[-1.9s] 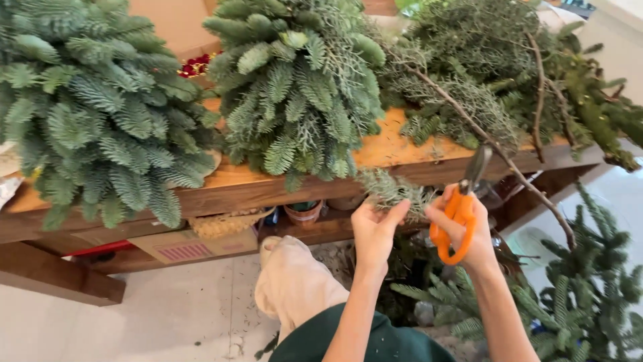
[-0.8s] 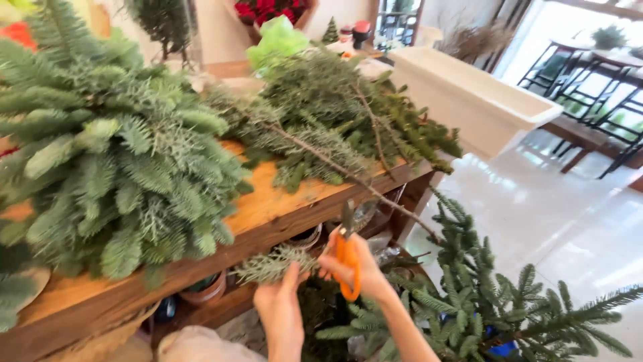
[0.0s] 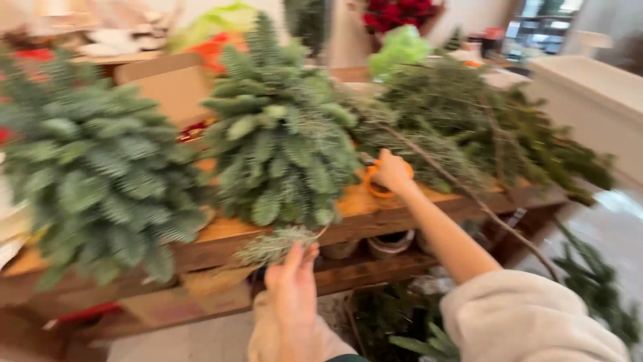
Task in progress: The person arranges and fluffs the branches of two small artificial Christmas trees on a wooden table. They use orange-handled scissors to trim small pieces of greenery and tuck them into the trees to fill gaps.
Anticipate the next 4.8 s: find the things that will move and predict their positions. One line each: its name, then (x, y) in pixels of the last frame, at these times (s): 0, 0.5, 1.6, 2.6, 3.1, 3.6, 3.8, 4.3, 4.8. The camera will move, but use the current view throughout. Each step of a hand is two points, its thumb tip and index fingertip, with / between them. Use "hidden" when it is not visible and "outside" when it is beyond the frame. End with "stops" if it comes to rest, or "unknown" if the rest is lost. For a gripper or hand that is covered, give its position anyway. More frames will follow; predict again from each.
orange-handled scissors: (378, 176) (368, 180) (397, 172) (434, 196) (385, 169) stops
lacy grey-green cypress sprig: (276, 246) (301, 246) (337, 256) (370, 244) (320, 275) (280, 274) (259, 244) (246, 139) (257, 128)
left hand: (300, 245)/(299, 246) (319, 247)/(321, 243) (347, 252)/(346, 253) (383, 245)/(371, 246) (329, 260)/(317, 264) (286, 259)/(278, 261) (265, 227)/(265, 221) (245, 129)/(249, 129) (258, 121)/(259, 124)
right hand: (377, 176)/(384, 165) (342, 234)/(332, 231) (400, 185)/(399, 160) (426, 198)/(431, 185) (404, 127)/(410, 149) (271, 137)/(241, 119) (253, 117)/(251, 104) (253, 110)/(257, 99) (251, 79)/(255, 86)

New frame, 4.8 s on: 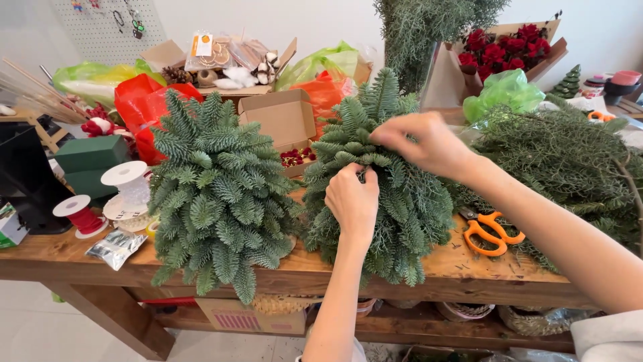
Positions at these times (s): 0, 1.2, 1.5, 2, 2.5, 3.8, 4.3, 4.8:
lacy grey-green cypress sprig: (363, 176) hidden hidden (367, 176) (360, 201) (378, 206) stops
left hand: (366, 170)/(364, 172) (369, 172)/(368, 170) (369, 170)/(369, 170) (376, 168)/(372, 166) (353, 216)/(340, 196) (363, 184)/(379, 170) (377, 167)/(376, 163) (375, 144)/(377, 146)
right hand: (373, 135)/(373, 141) (395, 110)/(417, 130) (389, 115)/(416, 130) (395, 117)/(417, 132) (377, 196)/(368, 184) (471, 172)/(456, 165) (400, 190)/(405, 168) (396, 145)/(395, 138)

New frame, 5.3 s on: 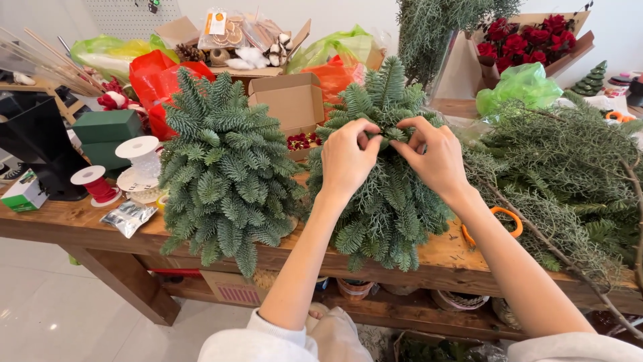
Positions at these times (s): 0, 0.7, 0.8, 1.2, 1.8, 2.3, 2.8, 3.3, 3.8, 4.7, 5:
orange-handled scissors: (487, 223) (487, 223) (487, 223) (487, 223) (483, 226) (563, 260) (606, 295) (554, 269) (578, 263) (518, 167) (519, 166)
small green fir sprig: hidden hidden hidden hidden hidden hidden hidden hidden (467, 142) (477, 123) (474, 129)
long brown branch with cypress foliage: (543, 237) (543, 237) (543, 237) (543, 237) (543, 237) (543, 237) (544, 238) (503, 232) (532, 252) stops
left hand: (379, 140)/(380, 136) (376, 158)/(391, 154) (376, 156)/(394, 154) (386, 171)/(410, 169) (390, 155)/(414, 147) (516, 189)/(528, 197) (500, 221)/(498, 213) (469, 195)/(470, 197) (472, 156)/(474, 153) (493, 136)/(500, 128) (496, 140)/(501, 131)
right hand: (396, 144)/(399, 130) (410, 149)/(404, 132) (410, 149)/(405, 132) (413, 150)/(408, 131) (480, 238)/(484, 219) (573, 273)/(563, 250) (606, 313)/(611, 277) (561, 285)/(554, 251) (592, 277)/(578, 246) (536, 141)/(500, 165) (532, 139)/(500, 165)

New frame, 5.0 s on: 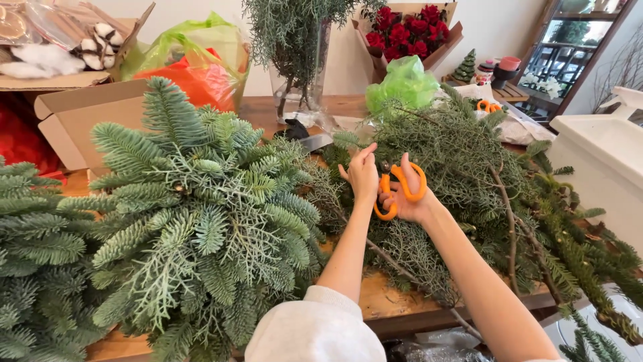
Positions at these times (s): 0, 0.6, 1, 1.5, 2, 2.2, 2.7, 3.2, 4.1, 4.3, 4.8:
orange-handled scissors: (396, 184) (457, 292) outside outside outside outside outside outside outside outside outside
small green fir sprig: (349, 143) (373, 195) outside outside outside outside outside outside outside outside outside
left hand: (372, 154)/(377, 143) (409, 222)/(375, 207) outside outside outside outside outside outside outside outside outside
right hand: (404, 154)/(379, 183) (480, 269)/(421, 267) outside outside outside outside outside outside outside outside outside

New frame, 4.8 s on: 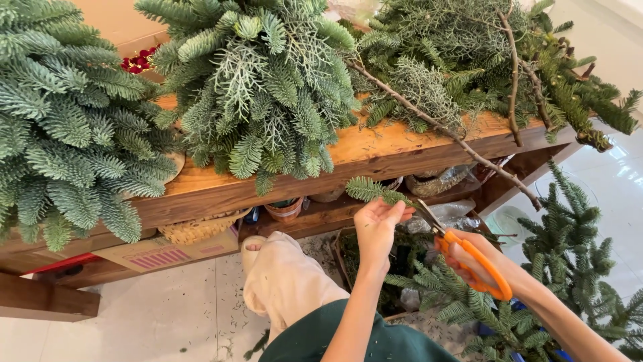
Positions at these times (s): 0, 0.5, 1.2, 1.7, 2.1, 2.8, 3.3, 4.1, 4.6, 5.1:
orange-handled scissors: (457, 249) (395, 77) (379, 65) stops
small green fir sprig: (377, 192) (371, 175) (280, 165) (58, 114) (164, 44) hidden hidden outside stops
left hand: (404, 202)/(401, 206) (390, 200)/(391, 199) (293, 150)/(282, 133) (166, 116)/(146, 86) (224, 77)/(223, 49) (248, 33)/(249, 33) (249, 25)/(239, 18) (142, 8)/(155, 23) (162, 41)/(172, 48) (169, 49)/(181, 56)
right hand: (448, 241)/(443, 259) (395, 88)/(409, 59) (300, 160)/(322, 168) (246, 69)/(224, 59) (268, 38)/(243, 16) (275, 28)/(258, 15) (262, 29)/(264, 22) (271, 24)/(269, 19) (272, 23)/(271, 24) (263, 18)/(270, 22)

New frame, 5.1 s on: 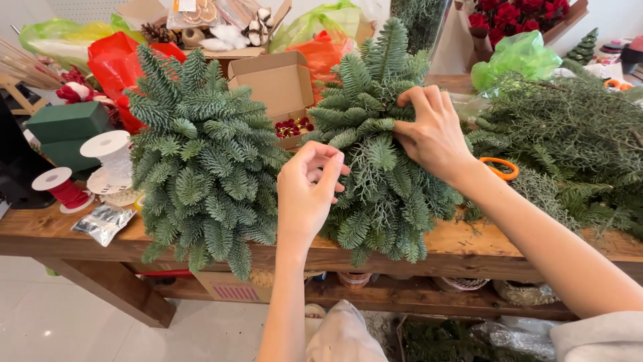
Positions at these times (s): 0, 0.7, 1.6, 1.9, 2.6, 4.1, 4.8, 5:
left hand: (338, 157)/(342, 161) (371, 164)/(368, 164) (382, 169)/(387, 168) (379, 167)/(382, 164) (366, 167)/(372, 166) (378, 161)/(389, 155) (377, 146)/(374, 126) (391, 123)/(377, 120)
right hand: (397, 128)/(402, 132) (398, 139)/(405, 132) (412, 138)/(405, 128) (409, 142)/(405, 131) (403, 130)/(404, 136) (463, 171)/(454, 159) (454, 290)/(443, 284) (444, 295)/(431, 289)

